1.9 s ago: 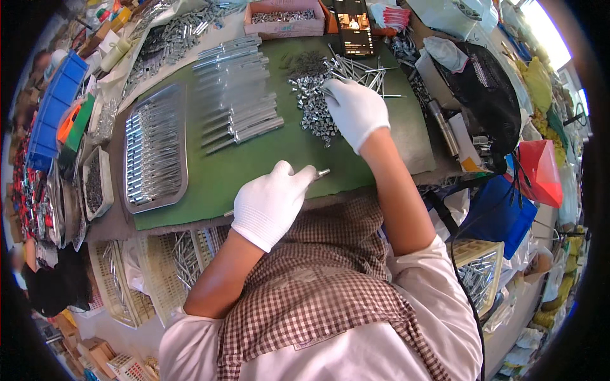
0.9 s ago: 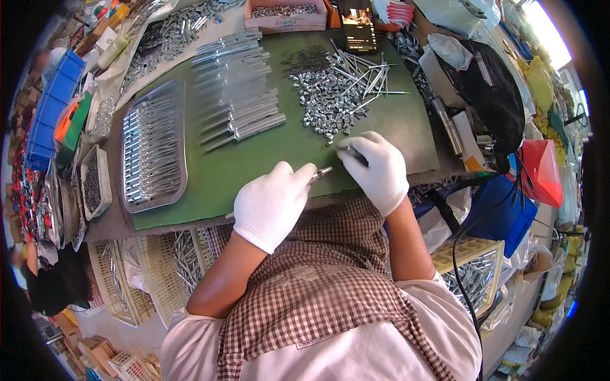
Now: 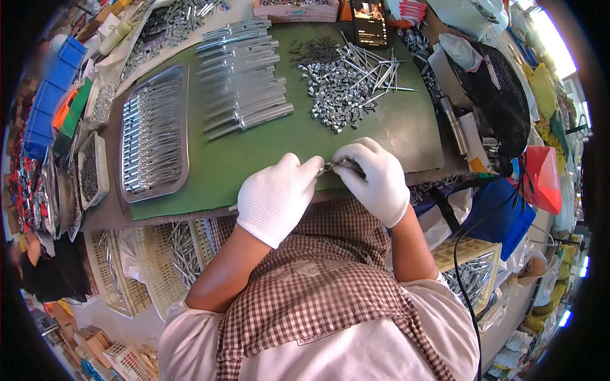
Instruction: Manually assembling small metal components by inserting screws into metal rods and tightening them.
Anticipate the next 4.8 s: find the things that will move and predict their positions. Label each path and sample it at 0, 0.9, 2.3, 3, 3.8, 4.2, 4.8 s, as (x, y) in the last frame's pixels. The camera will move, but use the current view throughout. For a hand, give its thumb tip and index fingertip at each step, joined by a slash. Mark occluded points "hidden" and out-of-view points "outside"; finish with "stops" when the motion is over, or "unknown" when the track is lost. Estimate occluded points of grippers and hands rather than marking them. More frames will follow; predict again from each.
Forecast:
silver metal rod with thick sleeve: (283, 186) (286, 188) (287, 193) (285, 182) (162, 263) hidden hidden
silver metal rod with thick sleeve: (252, 122) (252, 122) (252, 122) (252, 122) (252, 122) (253, 122) (254, 145)
small metal hand tool: (355, 167) (360, 145) (349, 158) (348, 159) (353, 150) (350, 152) (348, 152)
left hand: (309, 179)/(313, 167) (310, 183)/(317, 165) (312, 182)/(310, 173) (321, 179)/(317, 161) (156, 264)/(149, 255) (263, 141)/(265, 122) (278, 144)/(273, 128)
right hand: (340, 166)/(341, 158) (357, 124)/(340, 150) (356, 132)/(337, 172) (332, 157)/(333, 161) (333, 147)/(339, 148) (328, 149)/(336, 148) (333, 152)/(334, 148)

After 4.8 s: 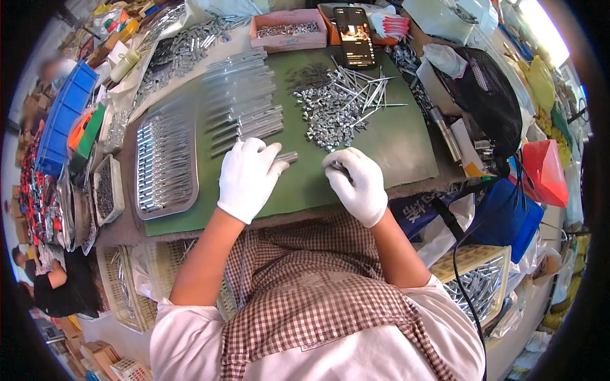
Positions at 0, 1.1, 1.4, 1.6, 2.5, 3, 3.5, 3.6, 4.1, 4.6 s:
silver metal rod with thick sleeve: (257, 168) (277, 196) (282, 192) (281, 191) (285, 201) stops
small metal hand tool: (342, 170) (342, 172) (347, 168) (347, 170) (375, 127) (328, 106) (337, 187) (338, 185) (365, 158) (364, 149)
left hand: (279, 166)/(274, 151) (295, 193)/(309, 168) (296, 190)/(307, 171) (297, 191)/(304, 173) (307, 195)/(310, 186) stops
right hand: (328, 170)/(329, 166) (326, 178)/(329, 174) (332, 176)/(333, 167) (331, 178)/(330, 165) (363, 126)/(363, 122) (340, 108)/(329, 105) (331, 189)/(330, 179) (331, 190)/(330, 179) (351, 157)/(352, 149) (357, 153)/(362, 147)

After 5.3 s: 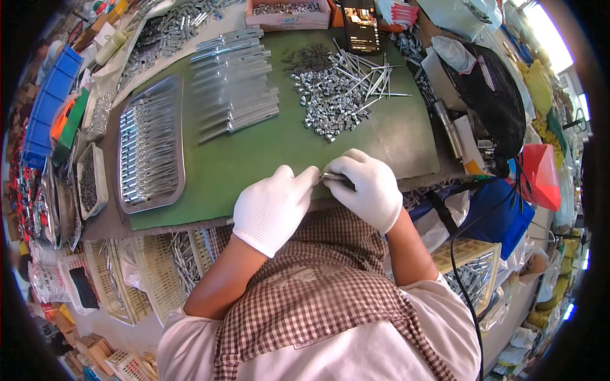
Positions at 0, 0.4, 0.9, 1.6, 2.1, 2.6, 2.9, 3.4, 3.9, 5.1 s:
silver metal rod with thick sleeve: (280, 196) (281, 197) (282, 197) (281, 199) (280, 197) (279, 195) (279, 196) (222, 226) hidden hidden
silver metal rod with thick sleeve: (239, 126) (239, 126) (239, 126) (239, 126) (239, 126) (239, 126) (239, 126) (239, 126) (239, 126) (265, 179)
small metal hand tool: (336, 177) (334, 177) (324, 178) (331, 175) (333, 172) (363, 144) (347, 161) (372, 148) (352, 143) (335, 152)
left hand: (305, 190)/(308, 176) (307, 193)/(315, 172) (308, 190)/(308, 175) (307, 192)/(307, 179) (306, 189)/(309, 176) (308, 187)/(314, 170) (307, 188)/(308, 179) (241, 217)/(236, 204) (243, 154)/(242, 137) (297, 184)/(295, 157)
right hand: (331, 179)/(332, 171) (330, 180)/(333, 173) (327, 181)/(331, 173) (330, 176)/(333, 171) (329, 174)/(333, 167) (376, 120)/(359, 156) (349, 143)/(335, 174) (386, 132)/(364, 161) (337, 148)/(320, 140) (321, 154)/(313, 162)

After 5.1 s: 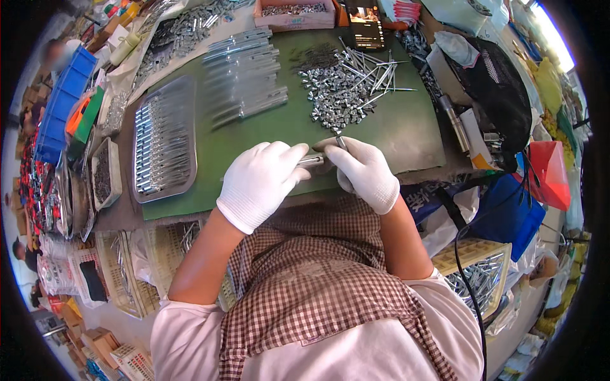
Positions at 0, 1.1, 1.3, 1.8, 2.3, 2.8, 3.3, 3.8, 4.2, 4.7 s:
silver metal rod with thick sleeve: (274, 170) (282, 178) (283, 180) (289, 186) stops
small metal hand tool: (342, 146) (350, 149) (358, 146) (379, 88) (362, 126) (339, 171) (384, 121) (377, 131) (356, 167) (342, 170)
left hand: (305, 176)/(303, 150) (303, 177)/(314, 159) (304, 180)/(314, 166) (313, 181)/(316, 173) (313, 182)/(316, 171) (315, 178)/(316, 170) (314, 181)/(316, 173) (314, 180)/(316, 172) stops
right hand: (329, 147)/(321, 155) (337, 155)/(337, 166) (348, 146)/(350, 154) (375, 94)/(378, 91) (352, 123)/(350, 113) (332, 173)/(334, 165) (379, 123)/(381, 116) (373, 134)/(377, 128) (343, 169)/(344, 160) (337, 172)/(340, 166)

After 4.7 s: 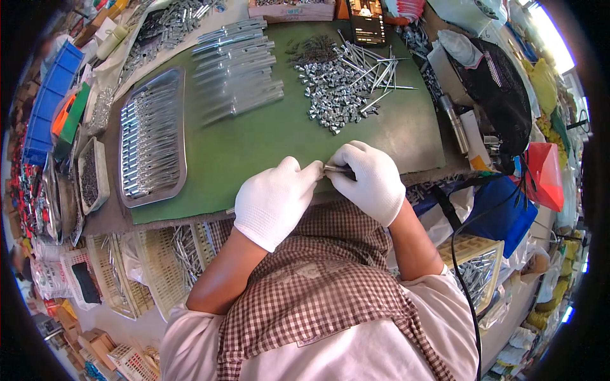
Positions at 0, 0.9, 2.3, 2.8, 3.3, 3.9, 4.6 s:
silver metal rod with thick sleeve: (243, 108) (243, 108) (242, 108) (244, 153) (270, 177) (281, 183) (285, 190)
small metal hand tool: (339, 170) (369, 137) (355, 135) (338, 137) (344, 151) (375, 135) (373, 103)
left hand: (309, 183)/(314, 168) (311, 182)/(317, 169) (249, 127)/(249, 109) (269, 156)/(270, 137) (292, 176)/(303, 152) (299, 182)/(309, 169) (309, 182)/(313, 173)
right hand: (334, 172)/(337, 165) (382, 111)/(365, 148) (343, 138)/(328, 131) (332, 137)/(317, 126) (327, 157)/(327, 160) (357, 132)/(363, 143) (374, 103)/(370, 90)

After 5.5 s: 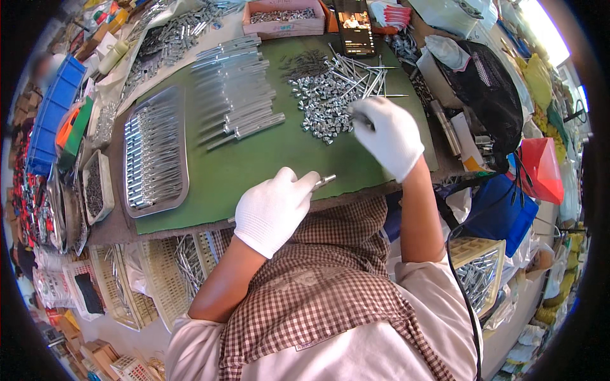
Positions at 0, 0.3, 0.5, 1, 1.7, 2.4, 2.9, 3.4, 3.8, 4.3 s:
small metal hand tool: (363, 120) (334, 176) (330, 178) (331, 180) (372, 119) (353, 165) (337, 180) (336, 171) (352, 159) (350, 171)
right hand: (359, 123)/(356, 116) (328, 182)/(329, 172) (328, 181)/(327, 173) (328, 183)/(327, 174) (369, 123)/(373, 117) (342, 169)/(344, 159) (331, 185)/(332, 178) (323, 180)/(325, 164) (361, 134)/(345, 172) (352, 149)/(338, 184)

